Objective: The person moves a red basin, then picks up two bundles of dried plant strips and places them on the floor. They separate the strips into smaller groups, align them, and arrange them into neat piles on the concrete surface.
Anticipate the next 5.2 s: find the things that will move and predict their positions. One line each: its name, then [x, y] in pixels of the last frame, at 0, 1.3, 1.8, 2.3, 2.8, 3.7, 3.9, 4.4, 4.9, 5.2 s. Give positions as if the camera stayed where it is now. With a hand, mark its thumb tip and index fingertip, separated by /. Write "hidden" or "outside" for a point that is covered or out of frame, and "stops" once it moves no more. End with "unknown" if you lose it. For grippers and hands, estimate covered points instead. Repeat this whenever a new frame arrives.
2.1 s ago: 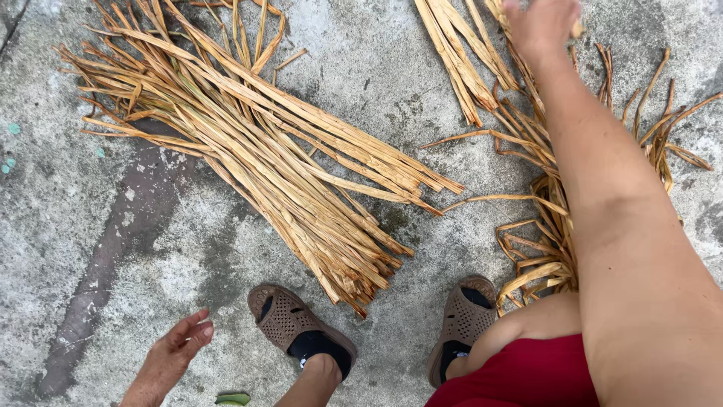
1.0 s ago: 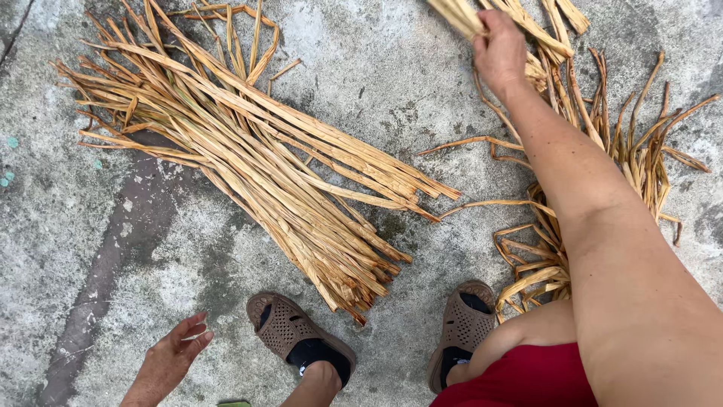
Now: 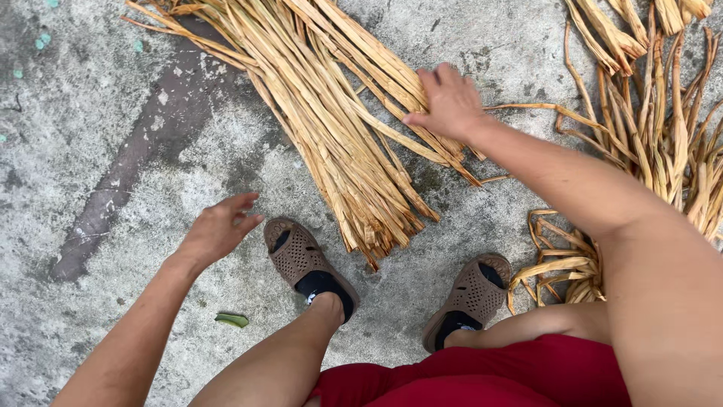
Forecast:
small bunch of long flat dried strips: [378, 68] [452, 35] [376, 20] outside outside [559, 31] stops
small bunch of wide dried strips: hidden hidden hidden hidden hidden hidden hidden [339, 128] [370, 79] [415, 57]
left hand: [263, 217]/[258, 196] [383, 135]/[379, 101] [394, 17]/outside unknown
right hand: [408, 117]/[424, 75] [428, 80]/[429, 79] [374, 130]/[378, 137] [493, 36]/[502, 21] [541, 42]/[562, 33] [405, 116]/[411, 106] [341, 180]/[354, 149] [364, 162]/[367, 154] [371, 128]/[367, 121] [376, 79]/[366, 62]

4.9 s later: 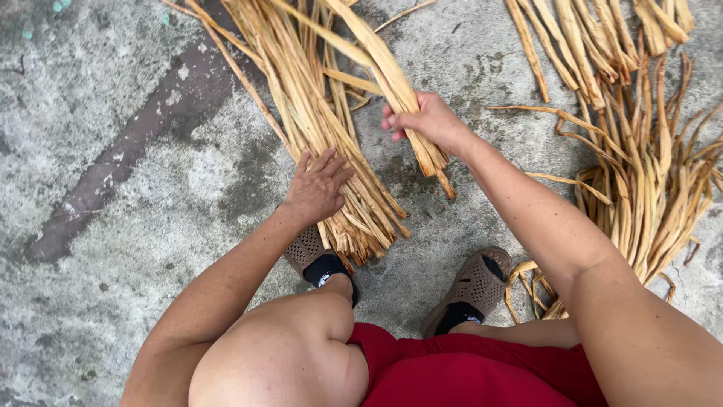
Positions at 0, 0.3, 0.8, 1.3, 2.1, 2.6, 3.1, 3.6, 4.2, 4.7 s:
small bunch of wide dried strips: [390, 74] [479, 34] [341, 73] outside [452, 3] [499, 43] [505, 57] stops
left hand: [341, 195]/[351, 170] [340, 196]/[349, 169] [277, 71]/outside [416, 77]/outside unknown
right hand: [387, 120]/[382, 113] [426, 50]/[416, 35] [356, 155]/[350, 129] [376, 116]/[378, 97] [448, 82]/[446, 67] [512, 88]/[516, 87] [539, 69]/[537, 69] [545, 86]/[554, 84] [601, 87]/[629, 57] [418, 118]/[416, 109]

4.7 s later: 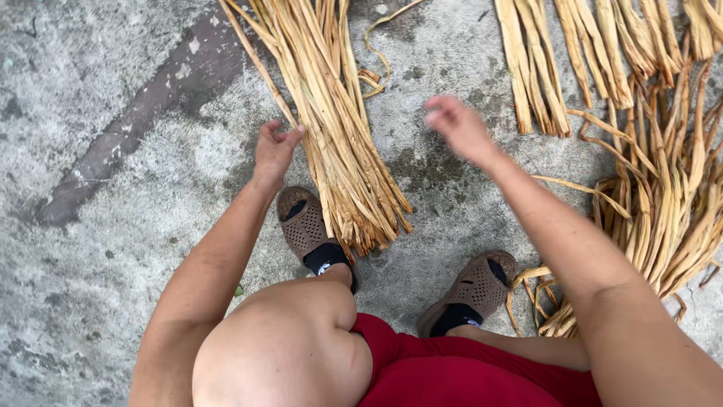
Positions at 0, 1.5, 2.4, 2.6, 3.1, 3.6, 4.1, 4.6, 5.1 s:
large loose bundle of dried strips: [322, 102] [256, 60] [324, 82] [317, 76] [318, 68] [316, 73] [311, 76] [317, 63] [317, 63]
thin curly dried strip: [368, 36] [368, 36] [368, 36] [368, 36] [368, 36] [368, 36] [368, 36] [372, 56] [457, 71]
left hand: [306, 126]/[281, 122] [301, 134]/[294, 108] [314, 108]/[306, 115] [250, 75]/[226, 58] [283, 123]/[286, 115] [322, 133]/[334, 131] [340, 138]/[322, 137] [375, 120]/[352, 56] [387, 144]/[401, 154]
right hand: [432, 114]/[431, 103] [309, 165]/[315, 104] [347, 152]/[367, 125] [351, 149]/[383, 120] [358, 138]/[370, 128] [337, 159]/[349, 127] [372, 103]/[380, 93] [367, 78]/[369, 81] [502, 6]/outside

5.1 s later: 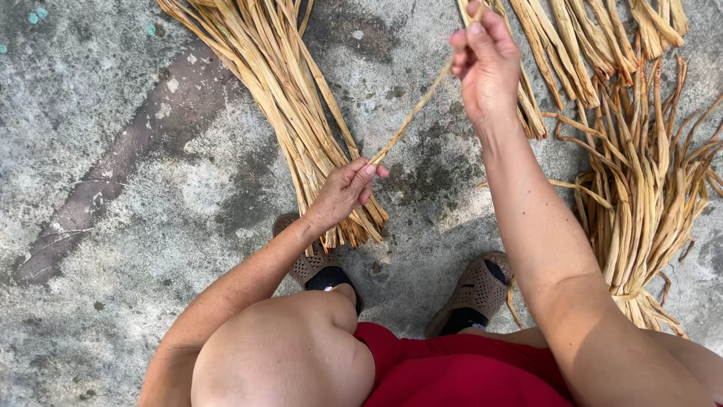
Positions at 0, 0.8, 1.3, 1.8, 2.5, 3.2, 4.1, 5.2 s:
large loose bundle of dried strips: [288, 102] [288, 102] [288, 102] [288, 102] [297, 144] [268, 139] [269, 166] [271, 156]
thin curly dried strip: [429, 93] [447, 66] [460, 48] [460, 48] [460, 48] [460, 48] hidden hidden
small bunch of tan dried strips: hidden hidden hidden hidden hidden [205, 284] [453, 137] [397, 172]
left hand: [371, 168]/[385, 175] [342, 176]/[349, 170] [314, 194]/[319, 185] [232, 292]/[224, 278] [333, 181]/[316, 170] [282, 159]/[281, 124] [320, 191]/[320, 179] [320, 192]/[320, 182]

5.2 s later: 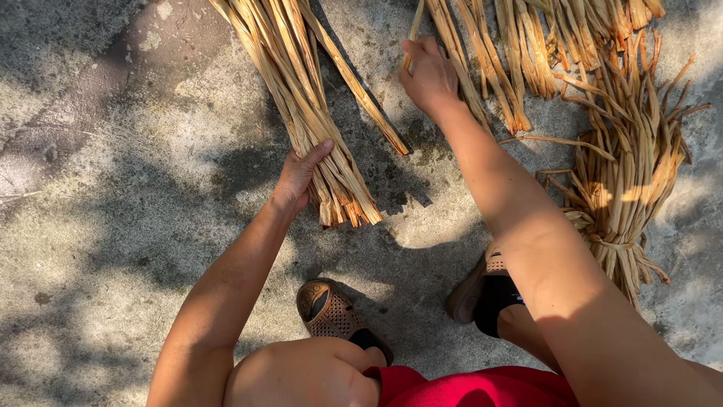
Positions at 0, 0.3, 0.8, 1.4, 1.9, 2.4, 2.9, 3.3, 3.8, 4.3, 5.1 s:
large loose bundle of dried strips: [291, 85] [282, 47] [279, 52] [311, 30] [311, 76] [297, 93] [289, 110] [276, 121] [260, 138] [266, 138] [261, 112]
left hand: [330, 145]/[322, 142] [333, 139]/[326, 137] [326, 141]/[328, 140] [329, 122]/[311, 95] [319, 152]/[309, 144] [305, 165]/[302, 159] [324, 185]/[323, 171] [309, 189]/[296, 189] [279, 205]/[271, 199] [268, 221]/[245, 217] [293, 223]/[261, 195]
right hand: [398, 75]/[407, 50] [441, 113]/[446, 95] [341, 145]/[338, 129] [355, 131]/[351, 92] [376, 126]/[382, 93] [353, 143]/[378, 100] [348, 160]/[349, 116] [375, 147]/[376, 113] [321, 192]/[315, 154] [340, 149]/[340, 116] [407, 87]/[431, 56]

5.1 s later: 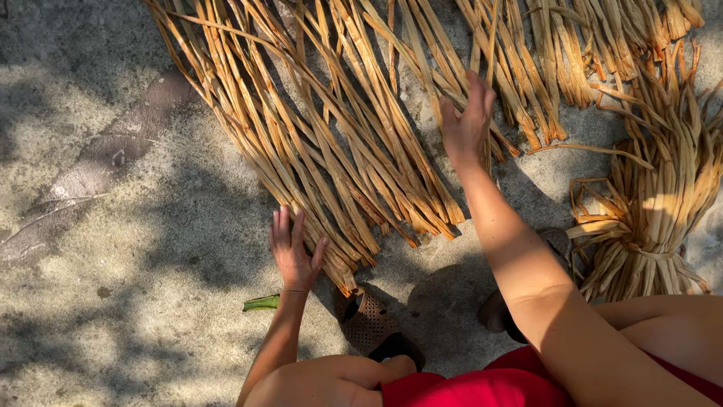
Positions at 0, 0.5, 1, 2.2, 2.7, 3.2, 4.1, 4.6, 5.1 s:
tied bundle of dried strips: [650, 187] [650, 187] [673, 212] outside outside outside [312, 362] outside outside
left hand: [328, 229]/[299, 202] [329, 231]/[301, 199] [330, 231]/[302, 197] [443, 342]/[442, 316] unknown
right hand: [440, 99]/[464, 69] [444, 126]/[440, 89] [591, 207]/[615, 188] outside outside unknown

